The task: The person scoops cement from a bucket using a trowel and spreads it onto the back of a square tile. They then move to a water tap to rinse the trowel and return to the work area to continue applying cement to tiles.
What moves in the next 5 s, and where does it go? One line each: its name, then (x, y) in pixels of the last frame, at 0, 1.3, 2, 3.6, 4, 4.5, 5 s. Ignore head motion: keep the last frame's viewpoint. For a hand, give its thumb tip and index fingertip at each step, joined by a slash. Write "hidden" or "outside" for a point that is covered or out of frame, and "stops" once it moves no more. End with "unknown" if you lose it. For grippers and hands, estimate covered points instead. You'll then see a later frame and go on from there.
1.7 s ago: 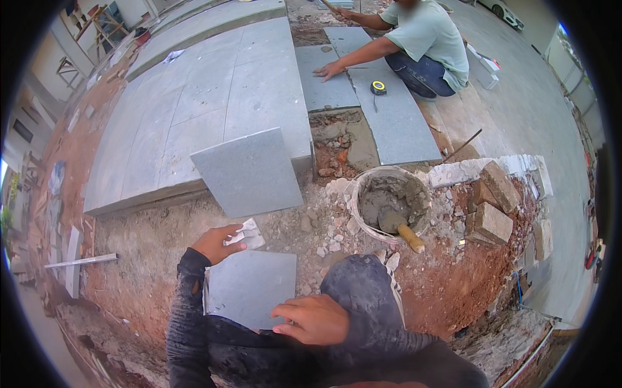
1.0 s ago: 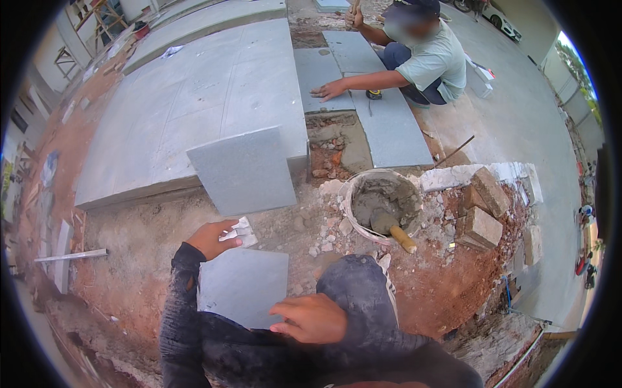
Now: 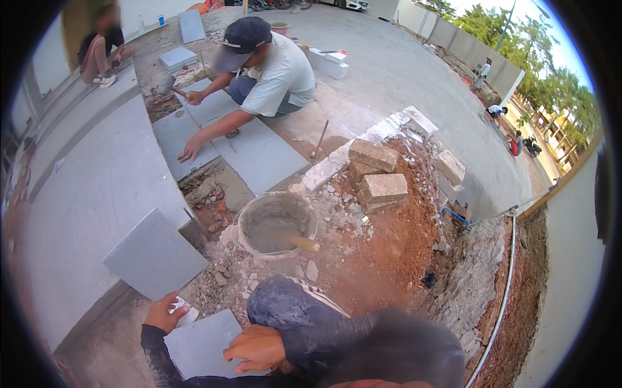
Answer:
wooden-handled trowel: (293, 241) (293, 241) (293, 241) (293, 241) (293, 241) (295, 227) (305, 211)
left hand: (186, 310)/(175, 292) (191, 307)/(179, 291) (192, 308)/(179, 293) (191, 309)/(179, 291) (177, 312)/(165, 297) (172, 333)/(159, 317) (215, 326)/(205, 308)
right hand: (242, 370)/(234, 358) (248, 371)/(242, 358) (252, 372)/(243, 361) (252, 372)/(243, 360) (271, 243)/(270, 234) (314, 235)/(304, 225) (319, 210)/(313, 203)

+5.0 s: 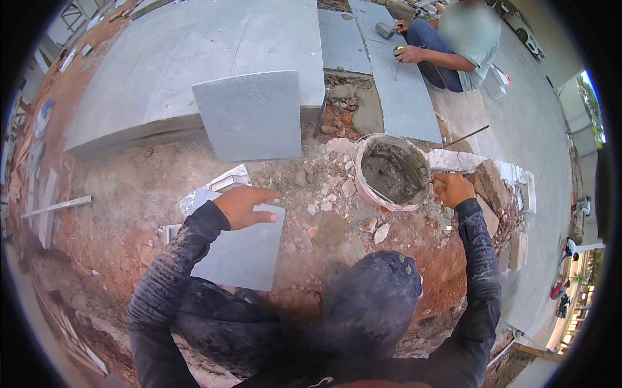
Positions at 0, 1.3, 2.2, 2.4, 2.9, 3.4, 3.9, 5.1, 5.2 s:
cement bucket: (393, 173) (388, 174) (366, 199) (374, 204) (370, 202) (363, 198) (367, 198) stops
wooden-handled trowel: (426, 179) (387, 171) (391, 183) (386, 189) (400, 227) (405, 236) (363, 235) (376, 232) (383, 242)
left hand: (273, 219)/(274, 195) (355, 167)/(356, 160) (360, 162)/(351, 173) (378, 165)/(366, 176) (367, 163)/(363, 169) (353, 164)/(351, 167) (352, 178)/(352, 177) (364, 163)/(356, 171) (361, 161)/(356, 168)
right hand: (436, 189)/(435, 178) (404, 168)/(405, 159) (405, 188)/(415, 186) (400, 199)/(402, 189) (416, 231)/(426, 225) (418, 248)/(427, 241) (370, 255)/(376, 258) (391, 250)/(392, 240) (403, 253)/(405, 243)

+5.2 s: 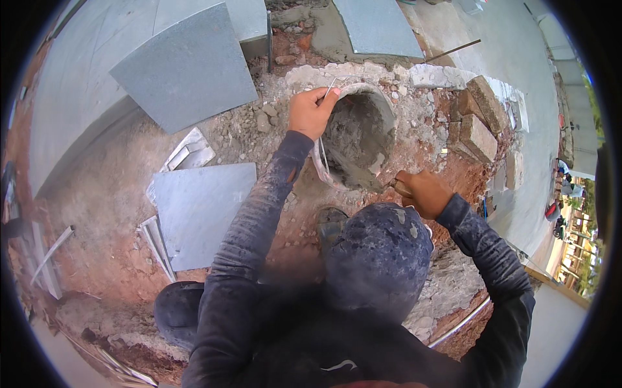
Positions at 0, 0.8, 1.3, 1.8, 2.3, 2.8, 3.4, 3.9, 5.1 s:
cement bucket: (354, 137) (364, 150) (354, 140) (358, 142) (357, 143) (358, 143) (363, 147) (364, 148) (360, 139)
wooden-handled trowel: (379, 183) (399, 144) (363, 183) (383, 173) (388, 184) (374, 136) (399, 131) (386, 176) (406, 135)
left hand: (336, 90)/(331, 99) (374, 109)/(369, 108) (344, 99)/(341, 102) (341, 96)/(336, 103) (351, 94)/(342, 105) (356, 93)/(348, 104) (372, 101)/(363, 106) (375, 106)/(369, 106) (368, 95)/(362, 97)
right hand: (405, 195)/(405, 182) (418, 162)/(417, 151) (373, 207)/(371, 204) (403, 181)/(403, 173) (410, 190)/(411, 170) (398, 142)/(394, 127) (420, 145)/(423, 135) (405, 196)/(404, 187) (441, 147)/(435, 135)

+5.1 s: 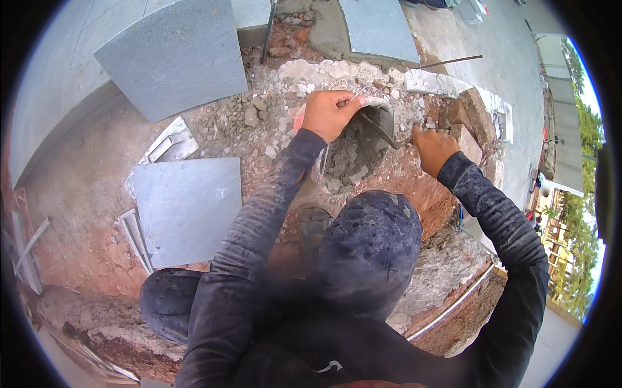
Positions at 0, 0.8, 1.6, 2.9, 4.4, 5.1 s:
wooden-handled trowel: (394, 141) (381, 187) (345, 183) (390, 145) (349, 168) (369, 186)
left hand: (363, 100)/(355, 101) (368, 108)/(362, 105) (347, 99)/(342, 100) (366, 103)/(358, 106) (356, 94)/(348, 100) (357, 100)/(350, 102)
right hand: (428, 156)/(423, 143) (407, 202)/(405, 194) (351, 205)/(349, 205) (413, 166)/(414, 155) (368, 181)/(369, 172) (378, 198)/(379, 200)

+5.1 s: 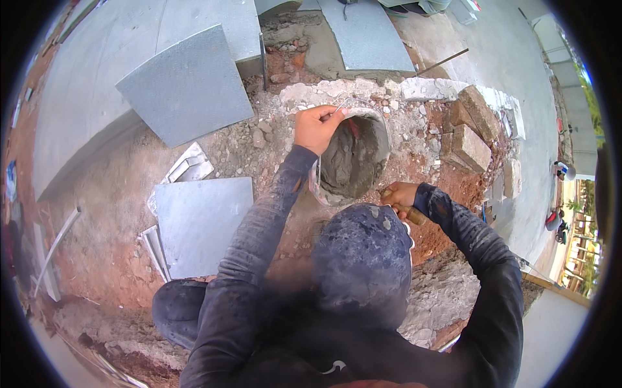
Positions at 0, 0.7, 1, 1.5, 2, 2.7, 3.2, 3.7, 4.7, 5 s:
cement bucket: (349, 155) (343, 144) (344, 141) (336, 139) (342, 138) stops
wooden-handled trowel: (374, 195) (361, 172) (369, 160) (385, 174) (373, 166) stops
left hand: (346, 112)/(341, 115) (329, 97)/(324, 103) (334, 93)/(328, 100) (315, 81)/(310, 89) (139, 70)/(143, 76) (112, 174)/(115, 178) (111, 179)/(114, 182) (116, 179)/(118, 182) (120, 174)/(123, 178) (240, 140)/(240, 147)
right hand: (384, 206)/(386, 208) (379, 181)/(381, 176) (388, 171)/(390, 165) (397, 192)/(397, 185) (347, 253)/(328, 205) (364, 249)/(334, 209) (274, 333)/(265, 315) (270, 314)/(253, 293) (325, 280)/(300, 254) (391, 127)/(388, 134)

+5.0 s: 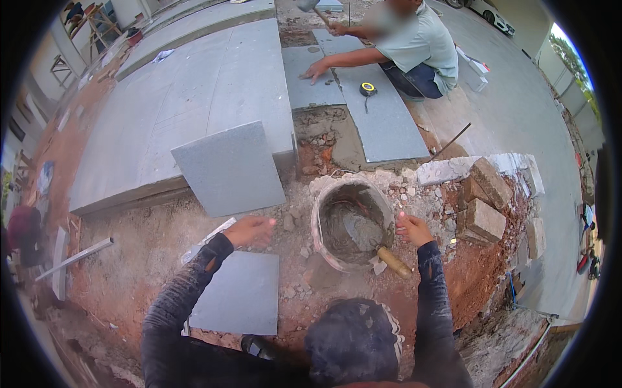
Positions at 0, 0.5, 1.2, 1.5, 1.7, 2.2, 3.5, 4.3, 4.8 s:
cement bucket: (353, 225) (390, 221) (419, 234) (412, 236) stops
wooden-handled trowel: (378, 248) (378, 248) (378, 248) (427, 248) (428, 252) (434, 254) (394, 285) (363, 168) (332, 131)
left hand: (269, 221)/(269, 227) (364, 232)/(357, 239) (350, 218)/(339, 211) (290, 237)/(287, 233) (276, 251)/(272, 249) (265, 245)/(262, 241) (267, 230)/(262, 223) (242, 250)/(237, 245) (180, 301)/(178, 299)
right hand: (402, 212)/(401, 219) (445, 213)/(434, 228) (455, 240)/(459, 237) (434, 272)/(444, 258) (434, 271)/(442, 259) (451, 266)/(456, 264) (425, 272)/(421, 275) (366, 185)/(376, 179) (339, 145)/(339, 139)

